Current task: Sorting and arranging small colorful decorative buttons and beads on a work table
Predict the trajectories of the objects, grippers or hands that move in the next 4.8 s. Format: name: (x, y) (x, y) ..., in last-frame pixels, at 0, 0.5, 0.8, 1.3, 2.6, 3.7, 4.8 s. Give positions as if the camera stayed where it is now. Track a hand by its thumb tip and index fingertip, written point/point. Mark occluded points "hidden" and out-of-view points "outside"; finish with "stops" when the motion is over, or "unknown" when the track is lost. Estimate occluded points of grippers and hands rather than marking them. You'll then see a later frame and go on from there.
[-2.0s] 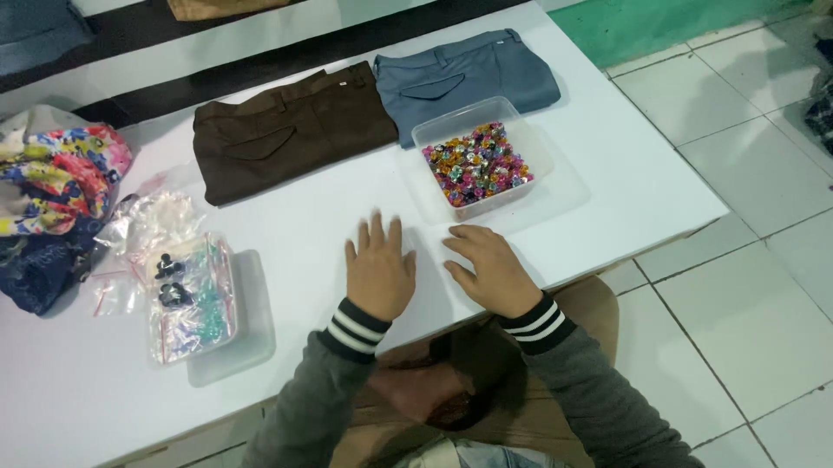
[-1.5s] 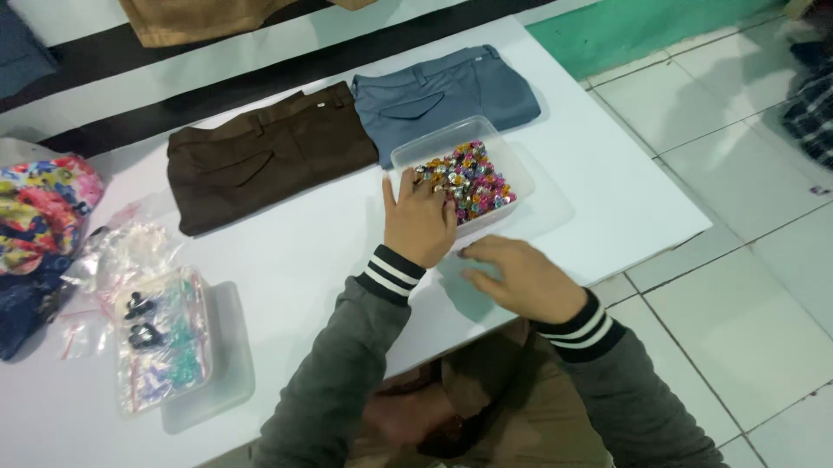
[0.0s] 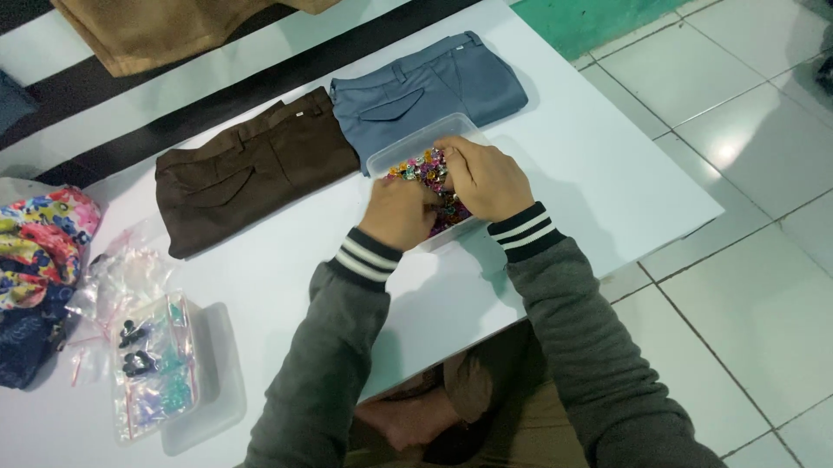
left hand: (437, 215)/(442, 204) (431, 192)/(436, 186) (421, 202)/(425, 208) (391, 164)/(411, 159) (406, 189)/(412, 184) (436, 176)/(435, 177) (409, 192)/(417, 195)
right hand: (449, 149)/(437, 149) (452, 155)/(436, 151) (450, 157)/(434, 152) (440, 197)/(437, 177) (463, 142)/(446, 129) (474, 157)/(455, 123) (460, 159)/(446, 146)

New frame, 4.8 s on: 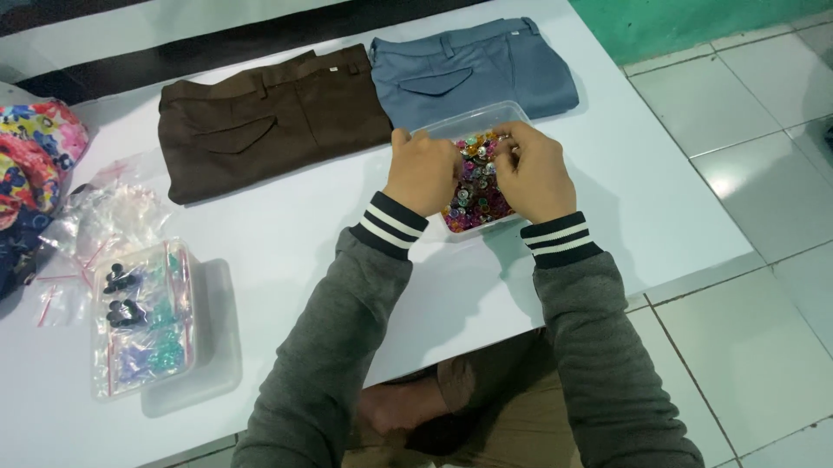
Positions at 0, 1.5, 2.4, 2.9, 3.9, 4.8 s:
small black button: hidden (408, 150) (416, 159) (408, 158) (310, 197) (314, 204)
left hand: (442, 174)/(450, 178) (408, 153)/(416, 145) (419, 163)/(424, 154) (415, 161)/(416, 145) (312, 205)/(310, 193) (313, 213)/(313, 201)
right hand: (509, 149)/(495, 132) (494, 155)/(485, 147) (477, 159)/(473, 149) (453, 158)/(452, 149) (323, 204)/(333, 193) (329, 197)/(324, 195)

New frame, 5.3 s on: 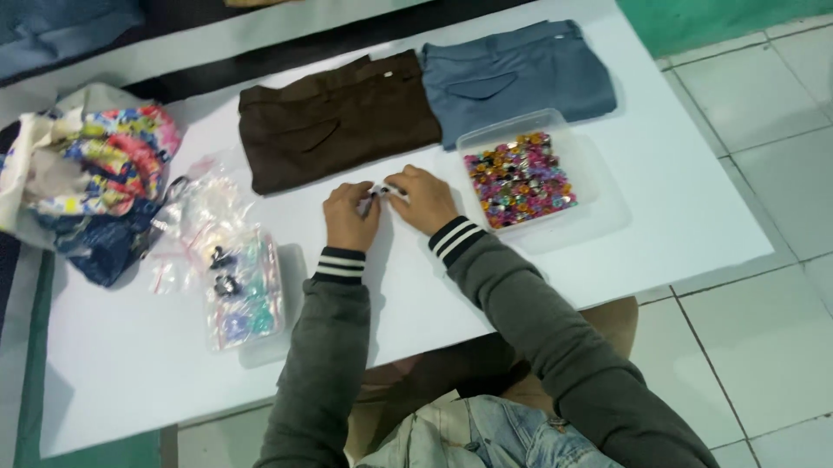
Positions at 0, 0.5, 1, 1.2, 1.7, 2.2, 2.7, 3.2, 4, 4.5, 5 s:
left hand: (377, 200)/(373, 187) (417, 177)/(427, 164) (493, 174)/(497, 169) (481, 168)/(487, 163) (481, 169)/(486, 171) (483, 171)/(489, 174) (487, 165)/(492, 174) (489, 164)/(496, 165) (508, 161)/(517, 159) (496, 165)/(498, 166) (479, 133)/(498, 118)
right hand: (390, 196)/(385, 182) (497, 171)/(488, 154) (552, 175)/(530, 138) (555, 170)/(534, 130) (553, 169)/(530, 134) (555, 169)/(531, 138) (550, 170)/(531, 137) (570, 156)/(575, 100) (570, 157)/(579, 99) (569, 155)/(576, 101) (538, 176)/(520, 141)

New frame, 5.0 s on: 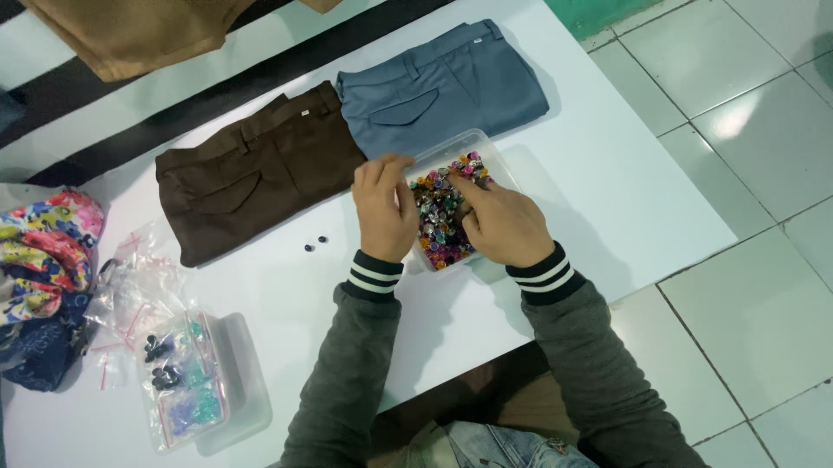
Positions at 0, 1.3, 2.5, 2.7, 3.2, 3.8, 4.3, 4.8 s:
left hand: (398, 181)/(415, 162) (385, 200)/(392, 169) (431, 186)/(432, 173) (419, 187)/(421, 175) (409, 198)/(414, 189) (415, 204)/(421, 195) stops
right hand: (472, 214)/(448, 177) (437, 204)/(431, 199) (442, 191)/(437, 182) (458, 215)/(454, 208) (461, 213)/(447, 209) (472, 183)/(452, 178) (466, 206)/(444, 205) (470, 218)/(456, 216)

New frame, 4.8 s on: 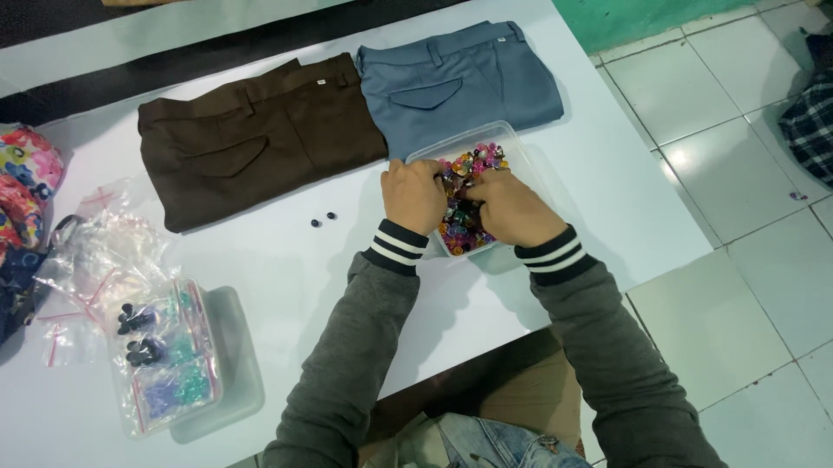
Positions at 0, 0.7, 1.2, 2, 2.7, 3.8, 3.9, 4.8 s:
small black button: hidden hidden hidden hidden (442, 168) (330, 231) (321, 236) (322, 234)
small black button: hidden hidden hidden hidden (460, 157) (344, 223) (334, 229) (330, 230)
left hand: (434, 181)/(440, 176) (460, 202)/(462, 202) (445, 191)/(449, 193) (440, 197)/(445, 200) (455, 164)/(459, 152) (317, 248)/(317, 239) (318, 244)/(319, 237) (300, 235)/(297, 219)
right hand: (487, 203)/(469, 201) (507, 206)/(493, 201) (519, 175)/(507, 159) (475, 183)/(472, 178) (472, 162)/(463, 154) (333, 232)/(326, 230) (332, 234)/(328, 229) (334, 217)/(329, 209)

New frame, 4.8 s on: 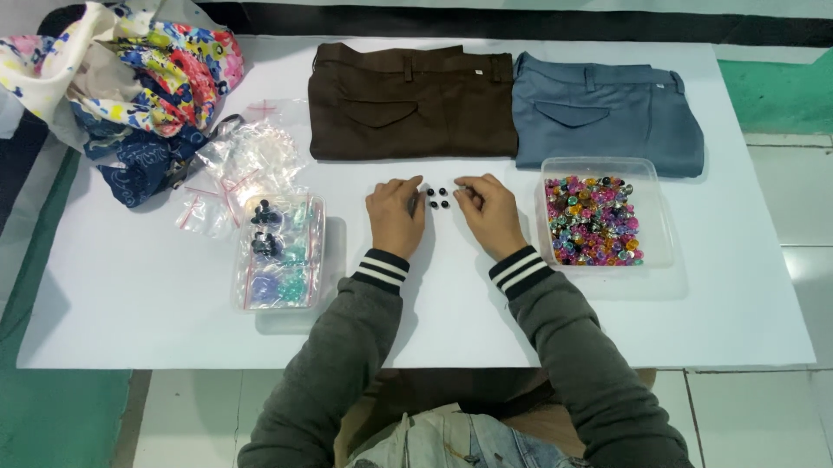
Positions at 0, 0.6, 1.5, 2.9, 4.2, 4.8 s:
left hand: (419, 197)/(422, 183) (421, 196)/(423, 189) (419, 208)/(425, 200) (438, 196)/(431, 186) (567, 206)/(569, 205) (575, 208)/(573, 209)
right hand: (458, 192)/(456, 183) (454, 191)/(448, 189) (468, 203)/(461, 199) (474, 232)/(473, 219) (677, 183)/(637, 178) (704, 183)/(657, 169)

